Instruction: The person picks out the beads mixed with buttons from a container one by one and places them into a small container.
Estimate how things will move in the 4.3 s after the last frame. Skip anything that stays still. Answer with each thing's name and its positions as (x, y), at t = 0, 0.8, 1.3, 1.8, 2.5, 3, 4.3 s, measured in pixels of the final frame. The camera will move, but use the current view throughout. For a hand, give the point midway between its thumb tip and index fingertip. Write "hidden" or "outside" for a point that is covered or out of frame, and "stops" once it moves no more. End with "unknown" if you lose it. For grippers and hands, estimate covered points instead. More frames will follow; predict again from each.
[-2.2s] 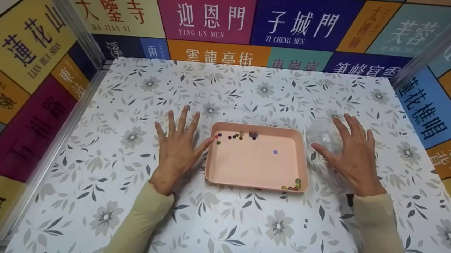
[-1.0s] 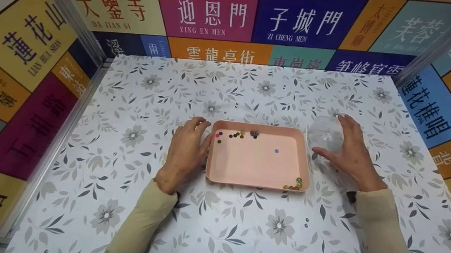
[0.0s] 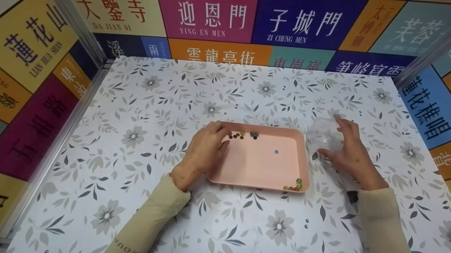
left hand: (233, 134) (242, 133) (245, 133) (250, 132) (246, 140) (241, 142) (262, 134)

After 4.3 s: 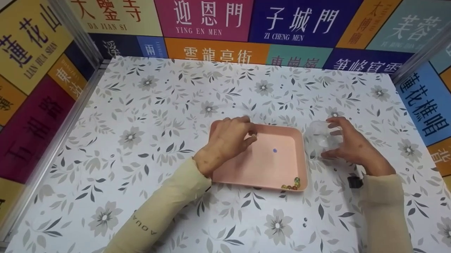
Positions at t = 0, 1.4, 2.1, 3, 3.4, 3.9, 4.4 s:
left hand: (260, 133) (283, 133) (292, 132) (298, 132) (304, 134) (309, 134) (316, 135)

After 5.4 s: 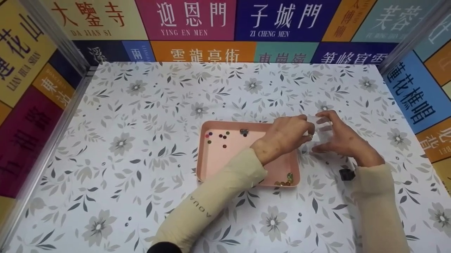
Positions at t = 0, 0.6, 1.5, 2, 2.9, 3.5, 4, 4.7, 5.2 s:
yellow-green glass bead: (309, 134) hidden hidden hidden (318, 135) stops
left hand: (315, 134) (312, 134) (309, 129) (304, 136) (292, 153) (294, 164) (289, 171) (287, 171) (292, 171)

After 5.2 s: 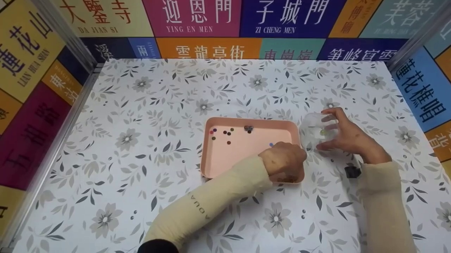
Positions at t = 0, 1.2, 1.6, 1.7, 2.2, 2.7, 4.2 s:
left hand: (296, 168) (293, 161) (300, 147) (300, 144) (305, 137) (315, 132) (315, 132)

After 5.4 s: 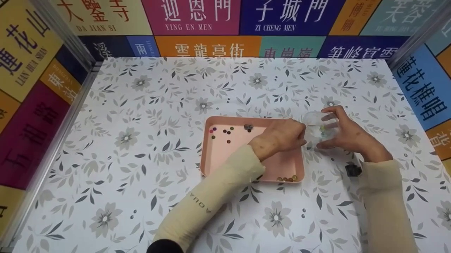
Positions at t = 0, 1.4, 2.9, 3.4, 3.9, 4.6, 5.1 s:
yellowish glass bead: (295, 177) (295, 177) hidden hidden hidden hidden (310, 130)
left hand: (305, 138) (291, 165) (298, 169) (295, 166) (297, 146) (313, 129) (314, 126)

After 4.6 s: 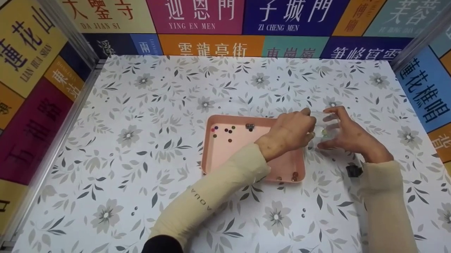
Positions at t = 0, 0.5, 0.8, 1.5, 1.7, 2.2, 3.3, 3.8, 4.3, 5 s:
left hand: (314, 129) (315, 126) (315, 126) (314, 128) (311, 130) (301, 141) (296, 168) stops

